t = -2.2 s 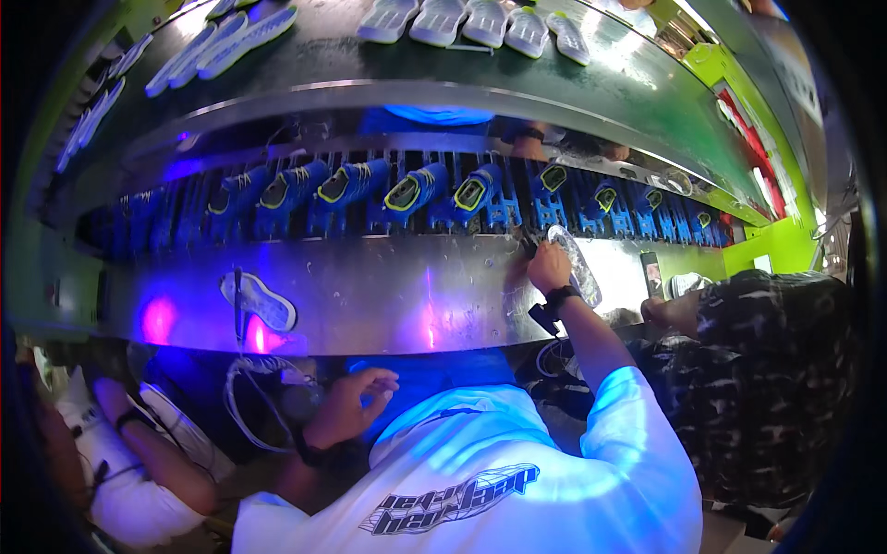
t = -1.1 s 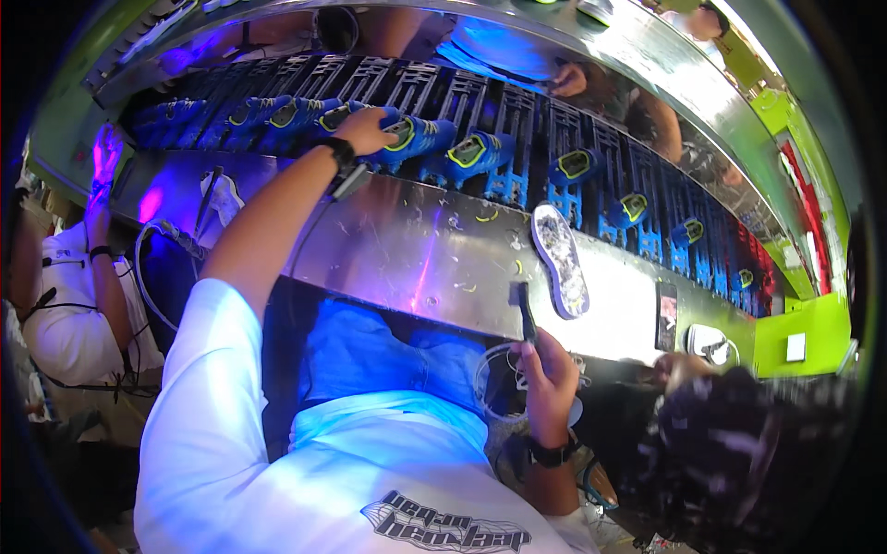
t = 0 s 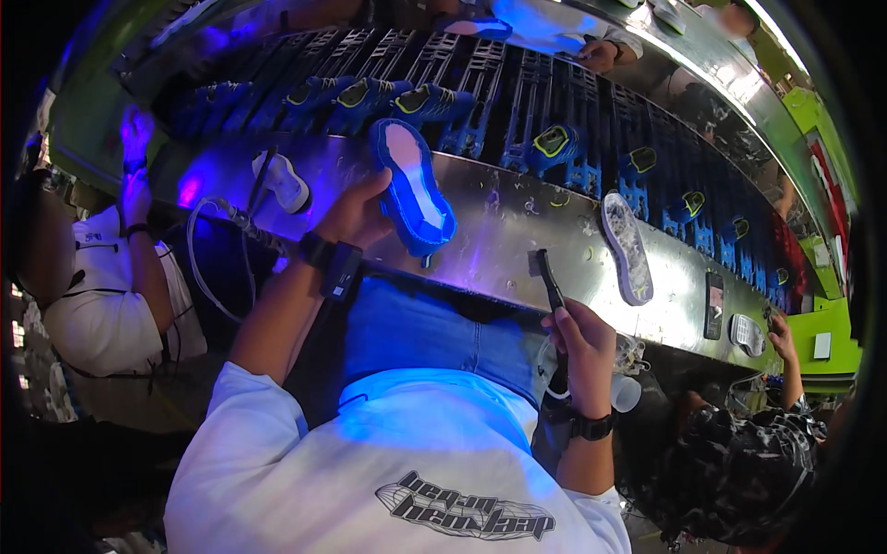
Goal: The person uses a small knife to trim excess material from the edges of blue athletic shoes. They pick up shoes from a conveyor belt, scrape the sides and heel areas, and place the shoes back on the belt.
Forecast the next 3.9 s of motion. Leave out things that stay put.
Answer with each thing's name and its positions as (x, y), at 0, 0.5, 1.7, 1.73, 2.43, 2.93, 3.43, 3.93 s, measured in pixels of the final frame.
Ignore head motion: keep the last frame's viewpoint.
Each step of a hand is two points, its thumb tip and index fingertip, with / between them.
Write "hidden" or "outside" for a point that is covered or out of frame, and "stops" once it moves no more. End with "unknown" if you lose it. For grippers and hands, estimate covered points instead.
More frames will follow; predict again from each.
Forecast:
black-handled brush-like trimming tool: (550, 284) (533, 275) (515, 275) (514, 275) (488, 266) (471, 265) (461, 276) (462, 269)
blue athletic shoe: (413, 187) (404, 208) (424, 256) (425, 255) (413, 269) (413, 274) (403, 276) (399, 275)
left hand: (384, 169)/(417, 167) (381, 170)/(398, 172) (434, 274)/(428, 218) (434, 273)/(429, 217) (413, 293)/(413, 260) (415, 296)/(414, 270) (413, 298)/(413, 275) (411, 301)/(409, 278)
right hand: (561, 311)/(555, 300) (541, 302)/(534, 295) (525, 300)/(518, 298) (526, 298)/(518, 296) (500, 289)/(497, 288) (484, 286)/(476, 288) (477, 294)/(472, 288) (476, 287)/(471, 284)

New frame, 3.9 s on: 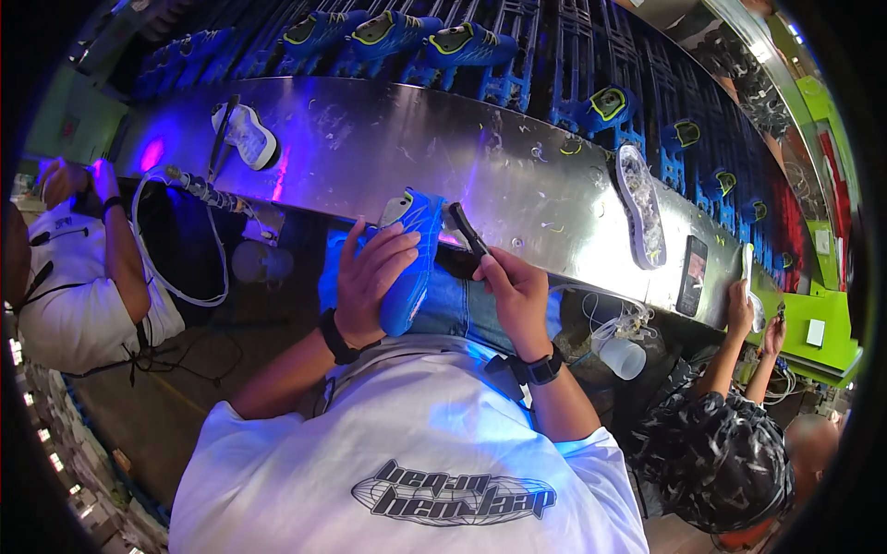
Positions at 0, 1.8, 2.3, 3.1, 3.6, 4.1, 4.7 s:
black-handled brush-like trimming tool: (470, 234) (464, 278) (475, 276) (502, 265) (490, 245) (495, 251) (490, 209)
blue athletic shoe: (412, 260) (413, 254) (420, 247) (449, 230) (437, 230) (442, 219) (436, 187)
left hand: (416, 278)/(415, 253) (421, 270)/(417, 232) (426, 265)/(427, 219) (435, 239)/(444, 182) (428, 242)/(436, 184) (430, 234)/(438, 172) (422, 212)/(429, 155)
right hand: (488, 257)/(479, 251) (484, 308)/(479, 301) (497, 302)/(491, 291) (521, 296)/(514, 272) (513, 278)/(502, 266) (512, 284)/(510, 265) (521, 235)/(515, 207)

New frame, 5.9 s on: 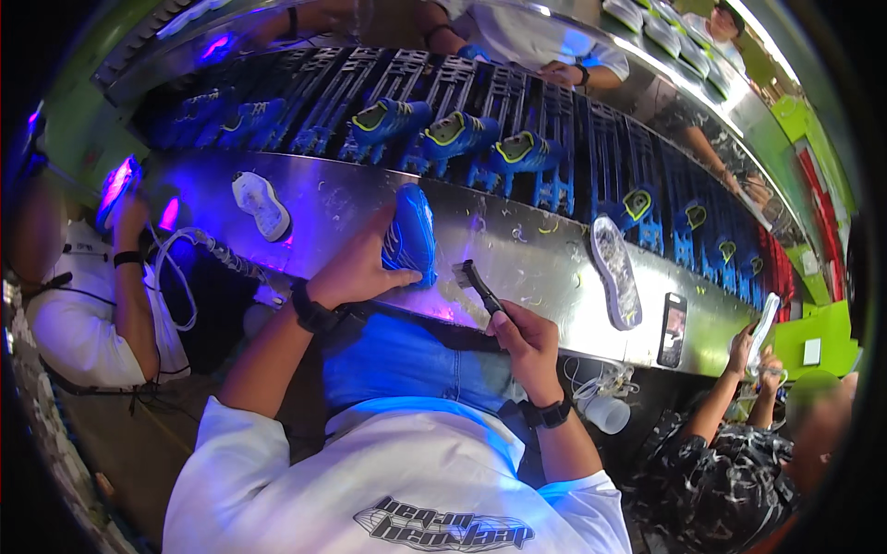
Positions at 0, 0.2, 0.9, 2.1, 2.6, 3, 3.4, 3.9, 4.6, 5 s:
black-handled brush-like trimming tool: (482, 289) (498, 271) (510, 327) (529, 322) (540, 293) (549, 288) (561, 298) (576, 307) (557, 300) (642, 311)
blue athletic shoe: (410, 238) (418, 269) (441, 315) (438, 277) (447, 285) (454, 291) (461, 300) (464, 298) (483, 301) (585, 226)
left hand: (415, 277)/(411, 208) (421, 299)/(407, 209) (445, 343)/(435, 243) (416, 304)/(445, 239) (431, 315)/(439, 248) (426, 267)/(460, 279) (444, 289)/(471, 296) (450, 291)/(499, 319) (463, 277)/(490, 282) (582, 210)/(590, 194)
right hand: (497, 315)/(488, 309) (517, 304)/(509, 288) (533, 349)/(529, 327) (563, 342)/(556, 324) (581, 311)/(578, 289) (590, 304)/(588, 279) (599, 312)/(598, 282) (606, 319)/(602, 292) (578, 321)/(578, 312) (644, 338)/(631, 318)

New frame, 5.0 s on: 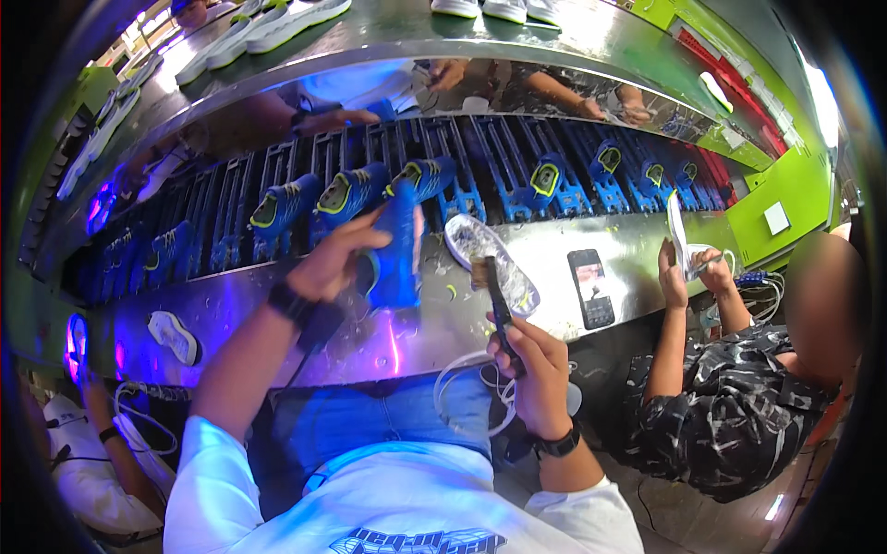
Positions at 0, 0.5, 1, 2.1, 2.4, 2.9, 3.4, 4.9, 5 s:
black-handled brush-like trimming tool: (499, 305) (518, 313) (501, 294) (366, 344) (330, 357) (312, 362) (305, 393) (293, 351) (292, 349)
blue athletic shoe: (395, 249) (476, 179) (397, 198) stops
blue athletic shoe: (425, 177) (425, 177) (425, 177) (229, 323) (262, 388) (277, 408) (274, 408) (262, 347) (256, 344)
left hand: (388, 234)/(407, 210) (489, 188)/(491, 163) (431, 132)/(420, 108) (252, 344)/(224, 297) (276, 402)/(241, 367) (284, 417)/(255, 402) (280, 418)/(252, 397) (258, 367)/(244, 329) (254, 364)/(242, 327)
right hand: (512, 332)/(492, 316) (520, 345)/(515, 324) (506, 331)/(499, 309) (384, 370)/(388, 354) (351, 376)/(349, 373) (328, 378)/(331, 371) (325, 407)/(322, 409) (313, 364)/(308, 349) (309, 363)/(305, 348)

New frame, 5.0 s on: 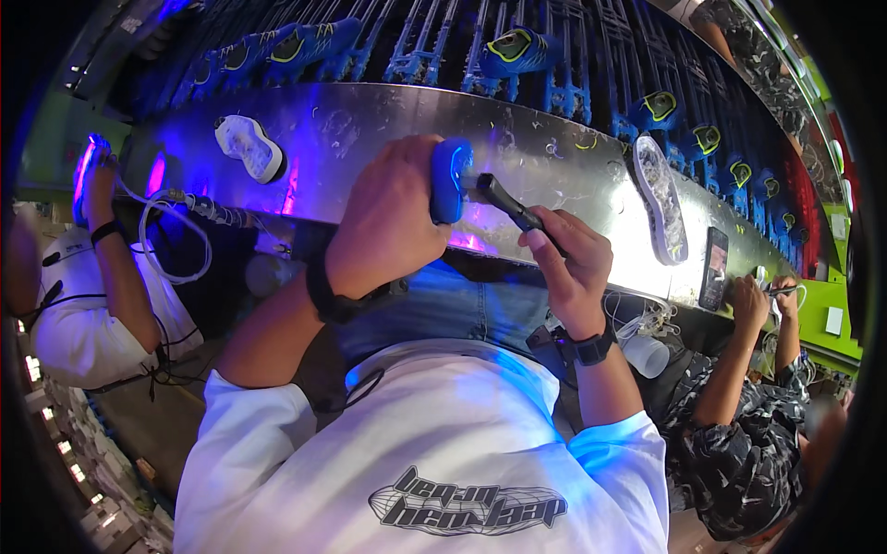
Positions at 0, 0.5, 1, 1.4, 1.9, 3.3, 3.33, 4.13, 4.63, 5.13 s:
black-handled brush-like trimming tool: (511, 206) (493, 208) (505, 195) (528, 178) (518, 217) (503, 215) (503, 211) (504, 182) (506, 179) (510, 177)
blue athletic shoe: (449, 180) (437, 157) (412, 163) (453, 228) (433, 215) (402, 173) (403, 175) (415, 184) (417, 194) (411, 187)
left hand: (439, 204)/(449, 152) (435, 199)/(440, 135) (420, 200)/(399, 107) (450, 281)/(435, 150) (433, 258)/(421, 143) (386, 143)/(407, 132) (386, 142)/(407, 135) (371, 152)/(412, 177) (372, 167)/(417, 203) (384, 184)/(425, 210)
right hand: (532, 233)/(529, 213) (508, 230)/(506, 214) (524, 223)/(511, 213) (556, 214)/(548, 201) (544, 252)/(540, 231) (541, 248)/(541, 227) (543, 244)/(543, 221) (557, 208)/(556, 177) (551, 206)/(553, 174) (552, 201)/(553, 171)

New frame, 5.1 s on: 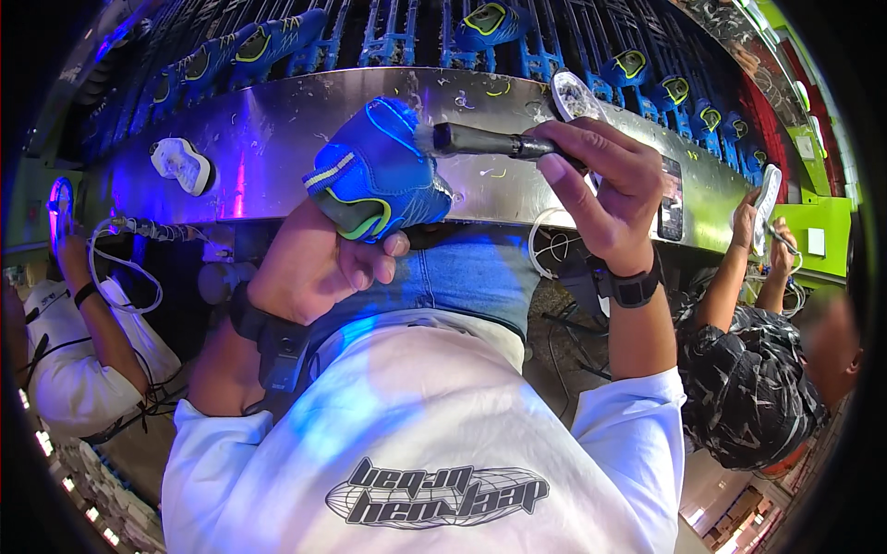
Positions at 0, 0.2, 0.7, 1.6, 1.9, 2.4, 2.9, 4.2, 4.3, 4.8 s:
black-handled brush-like trimming tool: (495, 143) (501, 145) (510, 165) (624, 169) (633, 180) (656, 144) (641, 129) (583, 118) (594, 112) (541, 102)
blue athletic shoe: (380, 172) (384, 172) (389, 172) (558, 48) (584, 23) (545, 27) stops
left hand: (349, 173)/(400, 194) (353, 172)/(410, 188) (362, 173)/(422, 187) (557, 52)/(559, 19) (593, 43)/(591, 15) (569, 29)/(567, 16) (517, 215)/(511, 200) (306, 32)/(320, 37) (304, 14)/(319, 20) (376, 21)/(398, 23)
right hand: (546, 163)/(541, 129) (544, 166)/(539, 135) (543, 179)/(539, 159) (636, 196)/(623, 188) (640, 206)/(627, 194) (664, 168)/(639, 157) (656, 150)/(623, 136) (601, 153)/(570, 136) (596, 157)/(573, 135) (537, 139)/(522, 130)

